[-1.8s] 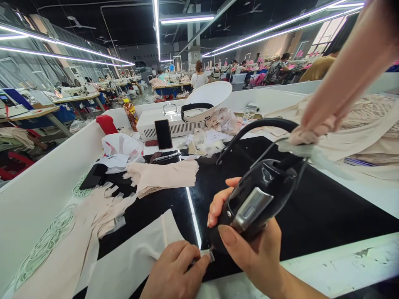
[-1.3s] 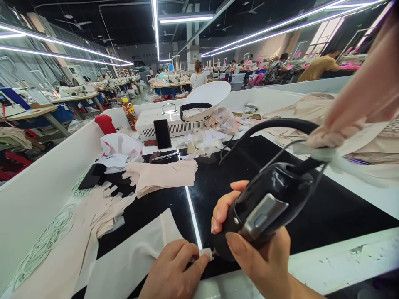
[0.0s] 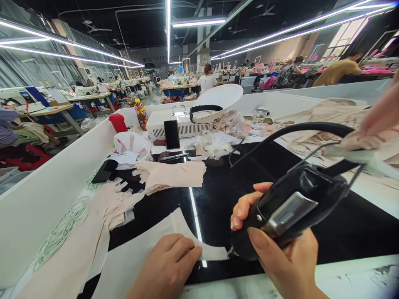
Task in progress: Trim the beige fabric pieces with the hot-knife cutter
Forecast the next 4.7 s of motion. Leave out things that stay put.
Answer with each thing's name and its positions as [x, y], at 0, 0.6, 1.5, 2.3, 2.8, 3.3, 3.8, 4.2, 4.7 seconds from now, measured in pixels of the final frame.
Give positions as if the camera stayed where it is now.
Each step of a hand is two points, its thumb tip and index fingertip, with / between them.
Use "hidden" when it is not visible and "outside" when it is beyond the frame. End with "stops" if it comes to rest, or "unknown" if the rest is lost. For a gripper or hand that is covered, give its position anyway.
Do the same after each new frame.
black hot-knife cutter: [287, 211] [286, 211] [280, 201] [271, 200] [271, 204] [266, 218] [289, 218] [286, 217] [271, 186]
beige fabric piece: [145, 257] [145, 257] [145, 259] [147, 259] [147, 257] [147, 256] [148, 255] [148, 255] [168, 251]
left hand: [195, 256]/[202, 250] [195, 256]/[204, 250] [202, 262]/[209, 254] [203, 264]/[210, 254] [203, 265]/[209, 254] [204, 266]/[209, 254] [203, 265]/[209, 254] [202, 265]/[208, 254] [181, 250]/[189, 243]
right hand: [244, 222]/[257, 191] [243, 223]/[257, 191] [241, 210]/[250, 184] [230, 209]/[243, 185] [237, 211]/[245, 186] [232, 225]/[238, 198] [250, 226]/[255, 196] [247, 222]/[254, 195] [237, 191]/[252, 177]

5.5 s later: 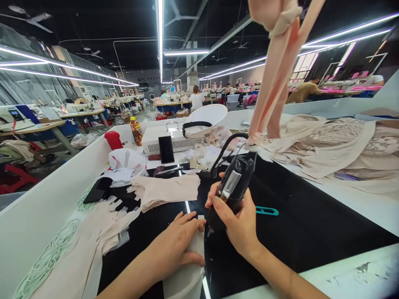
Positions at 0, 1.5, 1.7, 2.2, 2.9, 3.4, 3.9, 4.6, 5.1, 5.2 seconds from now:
black hot-knife cutter: [232, 189] [224, 197] [224, 204] [228, 209] [237, 201] [236, 200] [230, 202] [205, 188] [190, 188] [189, 188]
beige fabric piece: [185, 274] [181, 282] [180, 285] [179, 287] [184, 286] [174, 276] [176, 279] [178, 274] [179, 268] [180, 268]
left hand: [204, 266]/[207, 233] [197, 273]/[203, 235] [195, 275]/[203, 233] [195, 274]/[205, 228] [188, 258]/[189, 245] [177, 275]/[187, 277] [171, 244]/[183, 241] [173, 251]/[182, 246] stops
right hand: [210, 194]/[219, 187] [201, 205]/[213, 198] [200, 212]/[211, 202] [199, 218]/[212, 203] [206, 210]/[220, 193] [211, 206]/[220, 189] [207, 208]/[215, 191] [185, 195]/[194, 182] [171, 193]/[179, 186] [170, 194]/[179, 186]

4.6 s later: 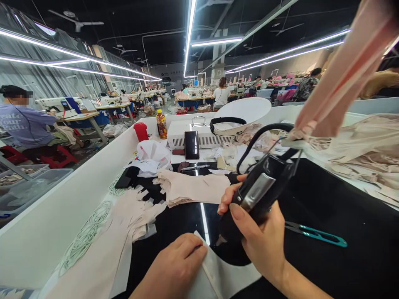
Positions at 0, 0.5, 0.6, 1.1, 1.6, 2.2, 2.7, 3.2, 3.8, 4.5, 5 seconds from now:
black hot-knife cutter: [257, 196] [235, 193] [234, 193] [239, 196] [238, 203] [251, 206] [248, 209] [274, 215] [262, 215] [304, 218] [338, 235]
beige fabric piece: [207, 282] [209, 276] [209, 276] [208, 279] [207, 283] [209, 287] [206, 289] [207, 291] [197, 285] [193, 276] [185, 274]
left hand: [201, 255]/[210, 251] [201, 255]/[209, 250] [200, 255]/[210, 251] [200, 257]/[211, 253] [197, 257]/[209, 254] [202, 265]/[213, 262] [198, 269]/[213, 262] [200, 268]/[214, 262] [212, 278]/[221, 271] [218, 276]/[225, 268] [234, 285]/[235, 272]
right hand: [229, 200]/[240, 186] [208, 195]/[219, 188] [207, 196]/[219, 188] [209, 200]/[224, 188] [213, 202]/[225, 191] [221, 209]/[236, 193] [223, 212]/[241, 209] [238, 218]/[257, 214] [232, 221]/[253, 216] [257, 221]/[280, 213] [275, 237]/[305, 230]

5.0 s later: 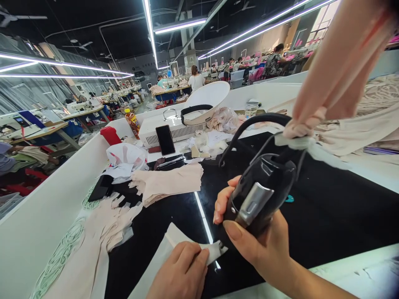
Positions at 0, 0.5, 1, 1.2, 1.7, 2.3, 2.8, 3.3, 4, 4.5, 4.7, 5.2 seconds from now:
black hot-knife cutter: [259, 200] [224, 199] [216, 201] [211, 201] [195, 202] [203, 199] [245, 169] stops
beige fabric piece: [161, 267] [157, 270] [156, 271] [156, 272] [154, 275] [152, 277] [180, 280] [167, 256] [176, 181] [171, 184] stops
beige fabric piece: [85, 252] [85, 252] [85, 252] [85, 252] [85, 252] [85, 252] [85, 252] [85, 252] [85, 252] [85, 252] outside outside
left hand: [205, 262]/[209, 250] [199, 262]/[209, 251] [197, 261]/[208, 247] [197, 263]/[209, 248] [199, 262]/[209, 248] [196, 261]/[205, 249] [194, 240]/[195, 247] [159, 190]/[163, 182] [156, 172]/[153, 168] [119, 204]/[117, 203] [98, 238]/[93, 241] [87, 261]/[95, 262]
right hand: [217, 214]/[234, 203] [202, 210]/[220, 198] [197, 211]/[212, 197] [196, 208]/[207, 197] [189, 203]/[200, 192] [192, 200]/[205, 184] [255, 191]/[267, 179] [172, 244]/[175, 223] [186, 164]/[187, 159] [188, 181]/[187, 178] [189, 196]/[186, 192] [158, 248]/[163, 249]

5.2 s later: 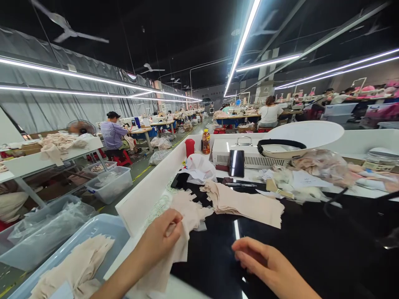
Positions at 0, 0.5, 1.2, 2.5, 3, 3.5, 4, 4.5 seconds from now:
black hot-knife cutter: outside outside outside outside outside outside outside [393, 236]
beige fabric piece: [164, 253] [236, 293] [249, 296] [232, 265] [228, 260] [227, 260] [230, 256] [224, 257]
left hand: [178, 223]/[180, 228] [231, 278]/[223, 279] [242, 252]/[228, 273] [212, 238]/[212, 245] [242, 268]/[255, 266] [242, 270]/[257, 271] [282, 298]/outside [286, 298]/[289, 297]
right hand: [234, 251]/[232, 258] [243, 265]/[234, 267] outside [268, 237]/[261, 238] [277, 280]/[257, 274] unknown

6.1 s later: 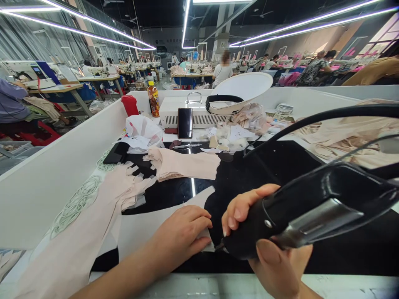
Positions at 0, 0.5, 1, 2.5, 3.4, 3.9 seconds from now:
left hand: [210, 241]/[213, 235] [210, 244]/[214, 235] [211, 244]/[214, 236] [208, 241]/[215, 248] [205, 243]/[210, 249] [207, 246]/[211, 245]

